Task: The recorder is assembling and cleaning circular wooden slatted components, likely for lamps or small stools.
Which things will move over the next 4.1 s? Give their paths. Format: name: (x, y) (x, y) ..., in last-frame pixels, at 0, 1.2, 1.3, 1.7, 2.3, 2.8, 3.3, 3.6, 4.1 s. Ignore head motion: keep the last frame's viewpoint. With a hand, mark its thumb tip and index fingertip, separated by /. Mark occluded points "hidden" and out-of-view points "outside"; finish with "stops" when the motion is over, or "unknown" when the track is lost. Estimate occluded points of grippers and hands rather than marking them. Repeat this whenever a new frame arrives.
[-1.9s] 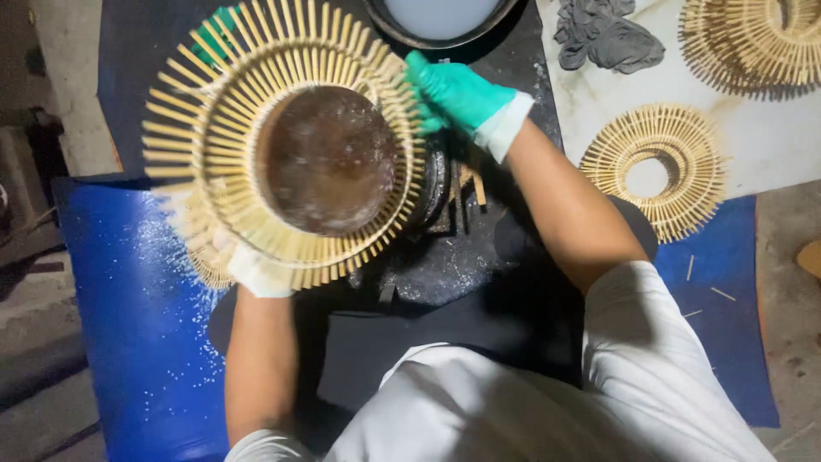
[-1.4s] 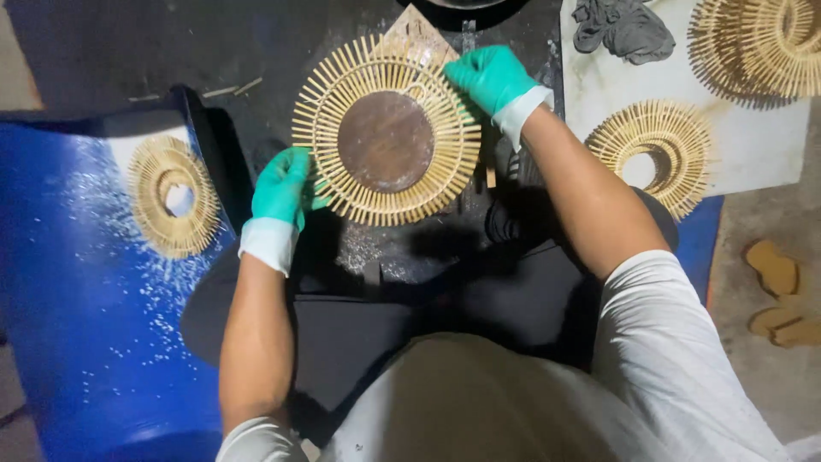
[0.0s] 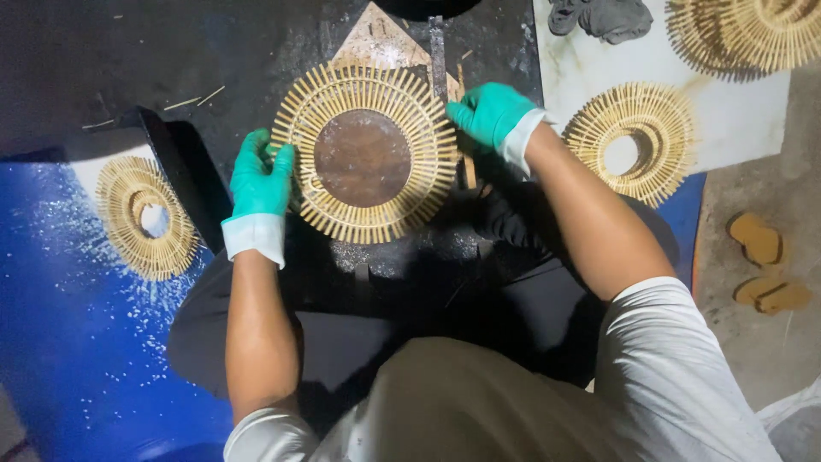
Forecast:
round bamboo slatted frame with brown disc core: (364, 154) (388, 171) (392, 175) (384, 170) (381, 171) (380, 164) (385, 167) (383, 166) (386, 156)
left hand: (291, 151)/(269, 133) (347, 108)/(349, 102) (353, 110)/(355, 101) (314, 120)/(306, 114) (364, 163)/(316, 116) (373, 154)/(341, 97) (340, 144)/(324, 109) (365, 156)/(326, 110) (369, 164)/(333, 98)
right hand: (449, 106)/(470, 116) (373, 102)/(394, 94) (375, 104)/(395, 96) (385, 68)/(411, 66) (383, 70)/(406, 65) (373, 95)/(400, 93) (394, 67)/(425, 66) (403, 85)/(428, 85) (395, 76)/(425, 72)

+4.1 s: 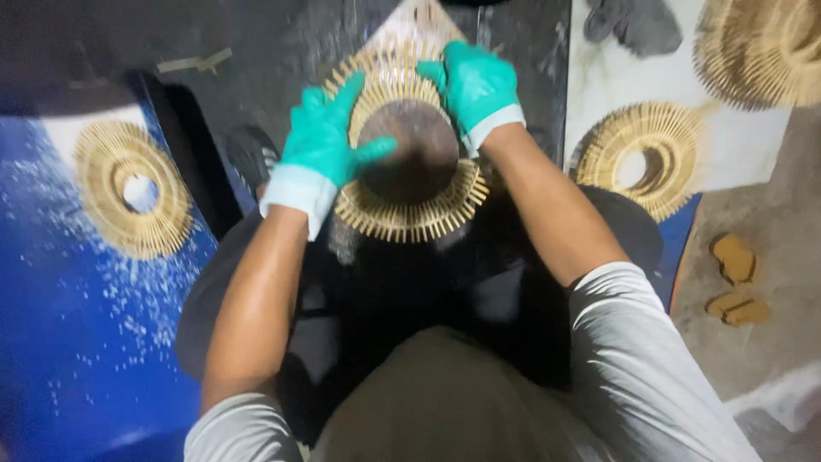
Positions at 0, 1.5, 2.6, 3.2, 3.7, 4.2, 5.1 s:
round bamboo slatted frame with brown disc core: (404, 145) (400, 152) (405, 144) (396, 148) (402, 141) (403, 131) (414, 119)
left hand: (387, 152)/(355, 74) (370, 169)/(297, 102) (392, 160)/(338, 90) (390, 170)/(333, 94) (383, 165)/(326, 96) (390, 162)/(340, 75) (378, 132)/(330, 62)
right hand: (425, 59)/(456, 59) (455, 79)/(475, 84) (443, 67)/(471, 73) (441, 88)/(465, 98) (457, 57)/(474, 69) (477, 57)/(494, 61) unknown

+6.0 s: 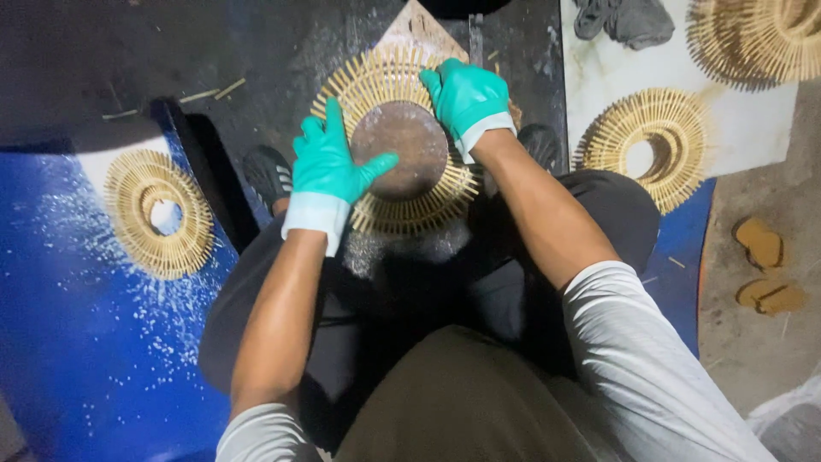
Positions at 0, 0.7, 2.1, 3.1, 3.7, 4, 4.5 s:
round bamboo slatted frame with brown disc core: (398, 142) (408, 141) (395, 149) (373, 136) (372, 130) (377, 125) (376, 119)
long dark metal knife: (476, 41) (476, 41) (476, 41) (459, 102) (538, 168) (576, 275) (484, 286)
left hand: (394, 169)/(326, 100) (387, 157)/(336, 96) (397, 168)/(346, 94) (387, 173)/(346, 97) (389, 162)/(348, 86) (400, 155)/(342, 79) (401, 149)/(340, 80)
right hand: (425, 73)/(445, 81) (484, 30)/(492, 41) (521, 11)/(529, 8) (445, 143)/(442, 138) (535, 199)/(525, 190) (507, 240)/(497, 219) (434, 255)/(420, 244)

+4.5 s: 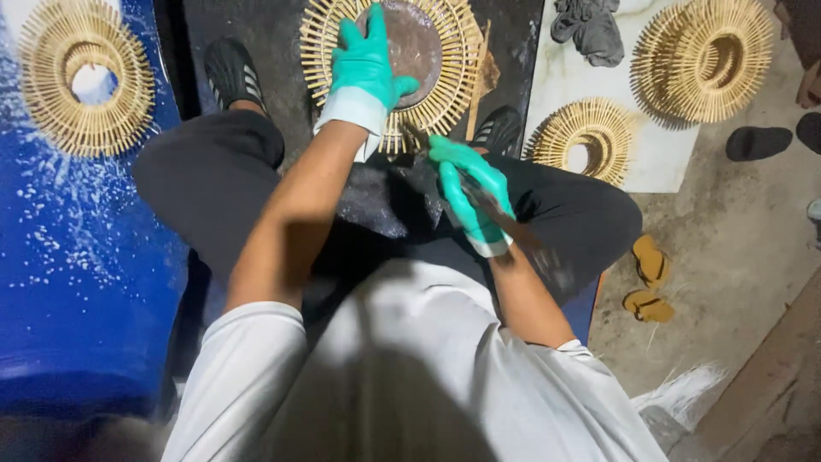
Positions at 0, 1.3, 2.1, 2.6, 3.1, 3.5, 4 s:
round bamboo slatted frame with brown disc core: (394, 56) (391, 63) (385, 63) stops
long dark metal knife: (488, 205) (495, 161) (477, 174) (466, 175) (467, 179) (627, 178) (522, 187)
left hand: (410, 94)/(369, 6) (400, 105)/(382, 12) (389, 105)/(391, 24) (404, 107)/(378, 20) (397, 108)/(378, 21) (396, 106)/(368, 18) (387, 114)/(385, 24)
right hand: (446, 169)/(435, 155) (496, 161)/(493, 134) (482, 169)/(473, 146) (474, 168)/(465, 145) (475, 173)/(464, 152) (547, 158)/(539, 135) (478, 150)/(476, 141)

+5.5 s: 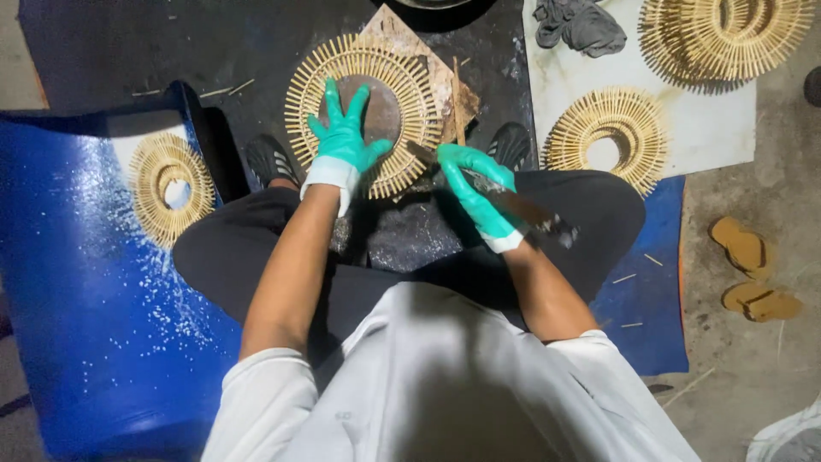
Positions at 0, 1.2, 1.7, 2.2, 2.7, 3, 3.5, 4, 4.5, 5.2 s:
long dark metal knife: (490, 191) (468, 185) (530, 159) (470, 186) (465, 194) (472, 194) (466, 193) (542, 169) (495, 188) (494, 189)
left hand: (388, 148)/(365, 87) (387, 146)/(358, 82) (386, 144)/(349, 85) (384, 148)/(356, 88) (387, 151)/(365, 94) (392, 142)/(362, 89) (393, 145)/(362, 94) (384, 144)/(338, 90) (375, 163)/(364, 99) (384, 153)/(361, 97)
right hand: (449, 167)/(444, 150) (464, 183)/(465, 163) (528, 122)/(527, 105) (466, 179)/(459, 164) (461, 181)/(455, 167) (472, 180)/(463, 168) (465, 185)/(460, 170) (477, 157)/(467, 142) (448, 171)/(442, 153) (444, 174)/(438, 152)

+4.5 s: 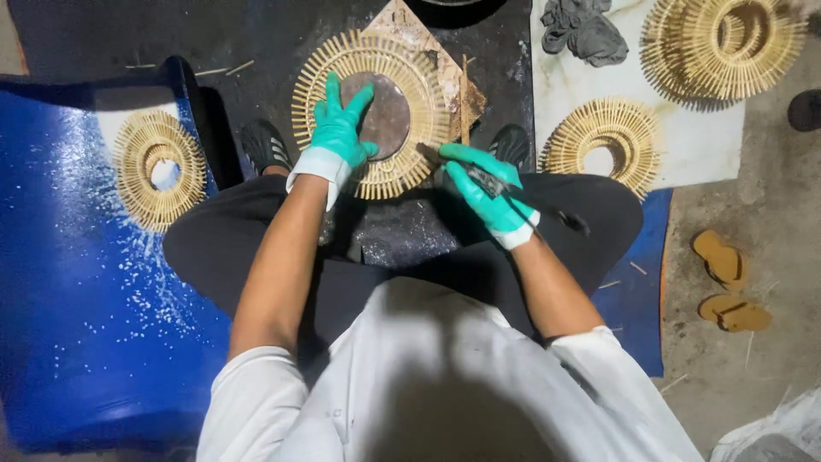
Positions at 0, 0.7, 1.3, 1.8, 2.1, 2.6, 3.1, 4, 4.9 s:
round bamboo slatted frame with brown disc core: (371, 114) (369, 107) (370, 106) (372, 106) (371, 108) (367, 111) (382, 110) (475, 71) (357, 91)
long dark metal knife: (500, 187) (499, 188) (500, 187) (501, 187) (500, 189) (568, 155) (429, 74) hidden (498, 210)
left hand: (375, 154)/(369, 87) (386, 145)/(366, 85) (389, 146)/(375, 80) (392, 146)/(379, 82) (385, 154)/(382, 92) (322, 125)/(284, 107) (310, 124)/(313, 126) (472, 90)/(474, 55) (391, 133)/(378, 50)
right hand: (453, 167)/(449, 148) (450, 170)/(445, 147) (452, 167)/(447, 147) (456, 166)/(452, 145) (454, 169)/(450, 149) (498, 138)/(483, 143) (414, 108)/(412, 87) (516, 73)/(503, 65) (498, 157)/(501, 126)

